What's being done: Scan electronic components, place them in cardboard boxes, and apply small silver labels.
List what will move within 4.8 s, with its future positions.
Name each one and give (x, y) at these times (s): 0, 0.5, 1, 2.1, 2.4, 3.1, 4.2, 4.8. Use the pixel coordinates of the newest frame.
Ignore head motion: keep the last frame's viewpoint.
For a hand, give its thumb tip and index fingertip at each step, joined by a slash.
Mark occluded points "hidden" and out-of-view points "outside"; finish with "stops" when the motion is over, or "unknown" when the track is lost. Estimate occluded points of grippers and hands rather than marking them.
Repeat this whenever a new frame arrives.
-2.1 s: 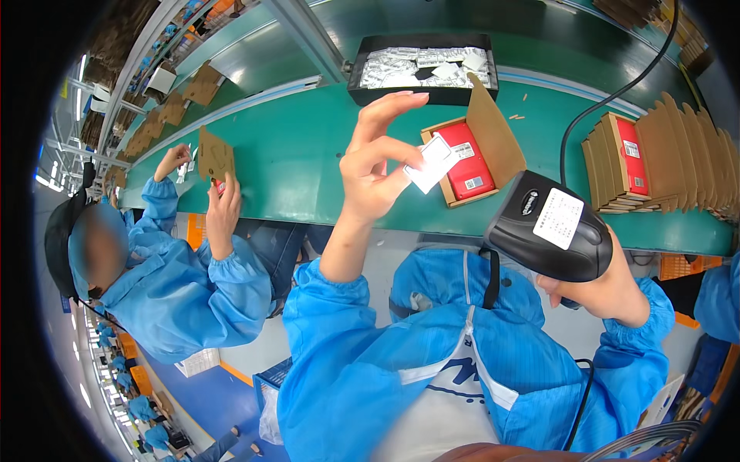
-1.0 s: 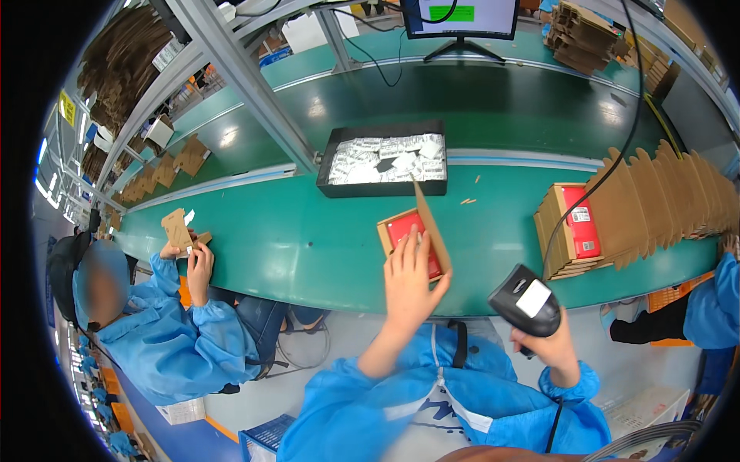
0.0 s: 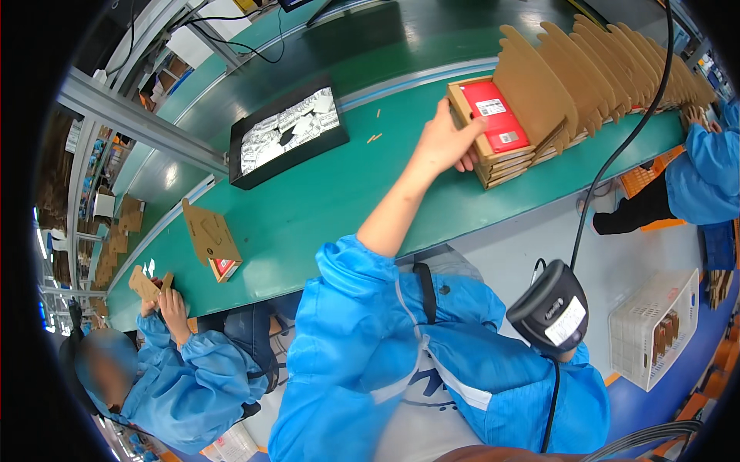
black barcode scanner: (549, 310) (468, 228) (448, 254) (422, 192) (323, 147) (391, 102) (410, 102) (402, 198)
cardboard box with red device: (493, 115) (373, 143) (328, 174) (322, 185) (325, 185) (360, 186) stops
small silver barcode label: hidden hidden hidden hidden hidden hidden (292, 119) (332, 187)
left hand: (487, 123)/(456, 110) (358, 153)/(365, 147) (322, 182)/(324, 172) (324, 187)/(303, 181) (328, 187)/(303, 183) (301, 115)/(287, 118) (287, 124)/(287, 121) (322, 186)/(328, 191)
right hand: (515, 331)/(525, 289) (449, 265)/(453, 244) (439, 295)/(440, 262) (430, 256)/(428, 194) (314, 181)/(361, 177) (393, 139)/(412, 127) (415, 140)/(422, 118) (420, 251)/(413, 211)

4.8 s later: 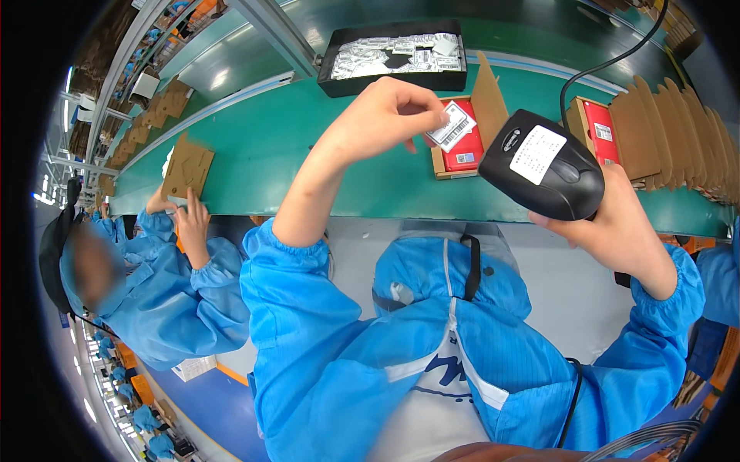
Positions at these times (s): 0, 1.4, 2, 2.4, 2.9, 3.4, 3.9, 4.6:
black barcode scanner: (541, 166) (483, 279) (480, 259) (486, 251) (562, 284) (565, 249) (523, 234) (523, 222)
cardboard box with red device: (462, 141) (415, 142) (393, 139) (316, 134) (192, 145) stops
cardboard box with red device: (599, 133) (599, 133) (599, 133) (599, 133) (599, 133) (538, 109) (440, 125) (450, 139)
small silver barcode label: (451, 126) hidden (397, 135) hidden hidden hidden hidden hidden
left hand: (446, 119)/(444, 128) (436, 179)/(413, 134) (419, 181)/(398, 139) (342, 178)/(283, 132) (578, 135)/(541, 111) (504, 95)/(505, 96) (429, 126)/(403, 108) (447, 139)/(411, 104)
right hand: (542, 223)/(541, 183) (479, 309)/(486, 265) (472, 289)/(477, 247) (479, 279)/(485, 237) (529, 299)/(547, 281) (541, 271)/(556, 255) (506, 273)/(517, 236) (492, 260)/(513, 226)

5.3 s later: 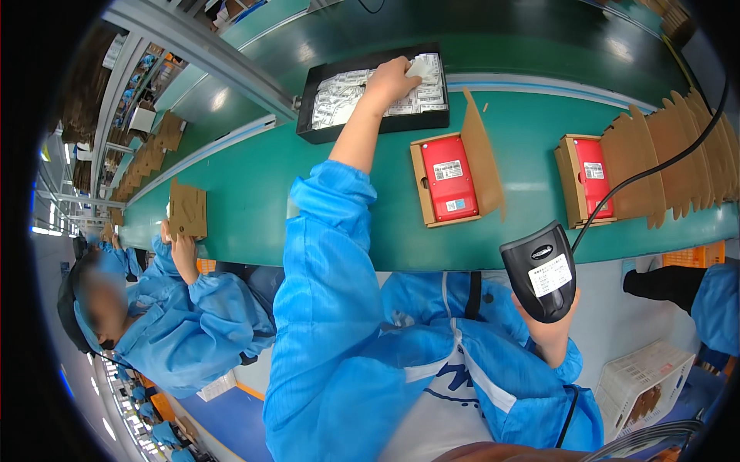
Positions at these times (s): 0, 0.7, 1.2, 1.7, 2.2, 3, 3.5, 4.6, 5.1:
black barcode scanner: (540, 273) (521, 281) (491, 301) (526, 295) (532, 290) (568, 298) (565, 280) (510, 276) (518, 284)
cardboard box with red device: (449, 177) (449, 177) (449, 177) (449, 177) (449, 173) (192, 207) stops
cardboard box with red device: (591, 177) (591, 177) (591, 177) (591, 177) (591, 177) (591, 177) (543, 164) (447, 190) (449, 183)
small silver barcode label: (414, 70) (414, 169) (415, 220) (439, 178) (465, 182) hidden hidden hidden hidden
left hand: (423, 82)/(407, 73) (401, 171)/(414, 161) (407, 222)/(407, 228) (427, 175)/(435, 171) (480, 216)/(458, 156) (522, 178)/(509, 163) (521, 148)/(515, 149) (441, 219)/(424, 165) (449, 230)/(445, 184)
right hand: (510, 301)/(530, 282) (495, 325)/(513, 281) (471, 346)/(475, 311) (495, 339)/(504, 308) (507, 326)/(516, 299) (542, 322)/(558, 303) (539, 301)/(544, 297) (492, 301)/(501, 289) (502, 317)/(523, 280)

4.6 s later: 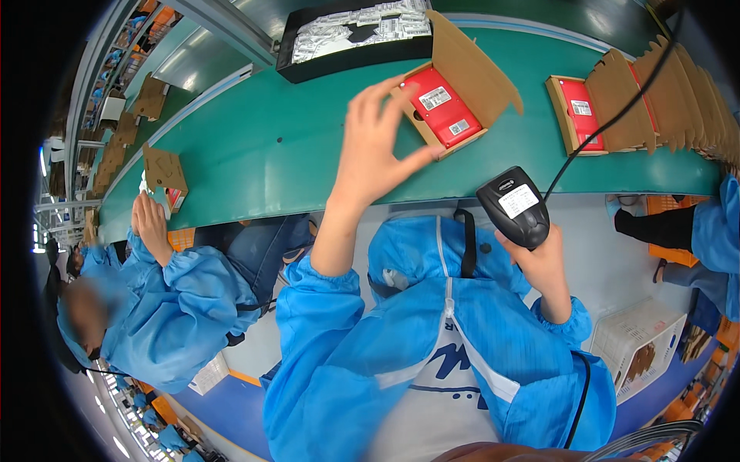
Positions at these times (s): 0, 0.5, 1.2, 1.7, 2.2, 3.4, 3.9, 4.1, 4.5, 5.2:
black barcode scanner: (515, 208) (529, 209) (462, 25) (594, 84) (591, 84) (599, 157) (635, 202) (646, 209) (614, 229) (539, 199)
cardboard box with red device: (444, 109) (442, 109) (446, 111) (437, 108) (437, 108) (445, 111) (359, 102) (257, 117) (161, 191) (161, 191)
cardboard box with red device: (578, 114) (578, 114) (578, 114) (578, 114) (578, 114) (578, 114) (578, 114) (578, 114) (580, 116) (486, 102)
small silver barcode label: hidden hidden hidden hidden (361, 35) (436, 102) hidden hidden hidden hidden
left hand: (437, 146)/(417, 86) (444, 161)/(438, 110) (449, 170)/(435, 108) (395, 51)/(369, 48) (367, 35)/(364, 27) (432, 97)/(425, 77) (392, 140)/(368, 97) (290, 151)/(227, 124) (566, 99)/(532, 70) (454, 80)/(444, 79)
right hand: (498, 236)/(506, 223) (516, 247)/(533, 205) (448, 47)/(490, 60) (595, 130)/(596, 107) (594, 128)/(589, 105) (581, 201)/(580, 182) (614, 223)/(610, 215) (627, 224)/(624, 216) (591, 247)/(595, 240) (523, 228)/(529, 212)

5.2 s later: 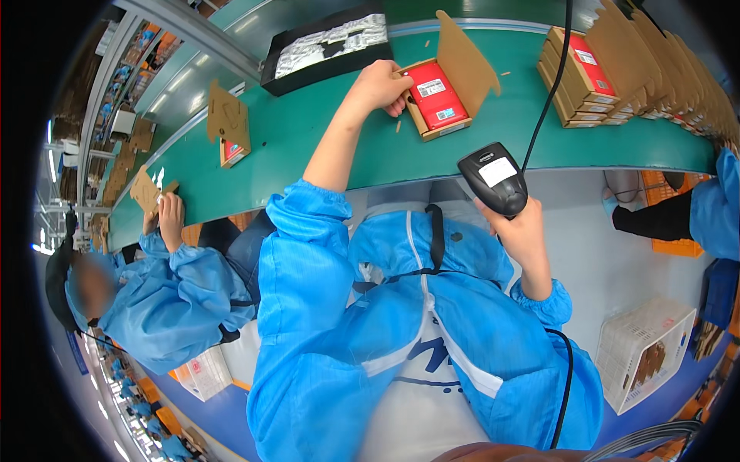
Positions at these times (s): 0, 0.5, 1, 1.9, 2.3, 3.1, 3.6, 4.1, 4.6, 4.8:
black barcode scanner: (494, 180) (425, 40) (406, 39) (525, 53) (529, 60) (452, 71) (497, 139) (550, 150) (554, 179) (577, 186)
cardboard box with red device: (437, 97) (412, 107) (412, 105) (414, 111) (414, 111) (414, 111) (414, 111) (427, 102) (264, 134) (226, 143)
small silver barcode label: hidden hidden hidden hidden hidden (371, 53) (414, 104) (424, 99) hidden hidden
left hand: (409, 82)/(403, 82) (417, 129)/(406, 109) (419, 133)/(411, 109) (347, 58)/(339, 48) (341, 68)/(325, 60) (369, 40)/(404, 50) (415, 90)/(439, 102) (432, 109)/(420, 65) (287, 165)/(263, 147) (305, 139)/(258, 114)
right hand: (478, 208)/(486, 194) (409, 53)/(454, 71) (394, 51)/(437, 64) (527, 87)/(530, 78) (534, 96)/(534, 82) (459, 116)/(456, 84) (498, 190)/(500, 156) (546, 198)/(546, 172) (540, 223)/(543, 199) (556, 220)/(562, 208)

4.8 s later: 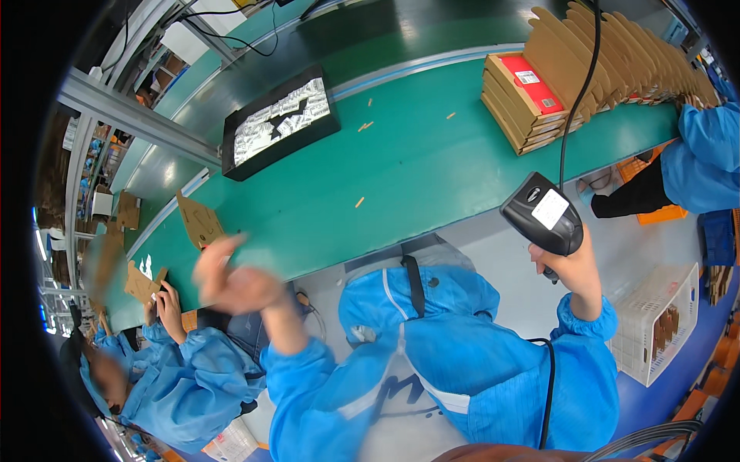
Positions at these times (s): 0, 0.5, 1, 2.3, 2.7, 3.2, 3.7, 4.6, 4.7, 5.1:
black barcode scanner: (542, 215) (562, 229) (473, 200) (435, 90) (460, 87) (433, 76) (350, 126) (477, 176) (492, 202) (388, 317)
cardboard box with red device: (528, 84) (516, 82) (377, 108) (350, 160) (350, 160) (350, 160) (350, 160) (362, 163) (362, 158) (312, 140)
small silver barcode label: hidden hidden hidden hidden hidden (278, 127) (279, 125) (359, 158) (359, 158) hidden
left hand: (275, 241)/(226, 221) (502, 75)/(492, 74) (358, 115)/(371, 109) (293, 107)/(280, 117) (306, 139)/(294, 126) (273, 131)/(286, 117) (285, 131)/(273, 108) (340, 149)/(341, 135) (367, 179)/(347, 144) (332, 171)/(304, 144)
right hand: (527, 253)/(531, 239) (538, 257)/(545, 252) (457, 243)/(462, 229) (442, 136)/(450, 122) (471, 126)/(470, 114) (439, 107)/(445, 101) (348, 177)/(352, 165) (468, 221)/(464, 202) (475, 248)/(476, 222) (400, 341)/(410, 310)

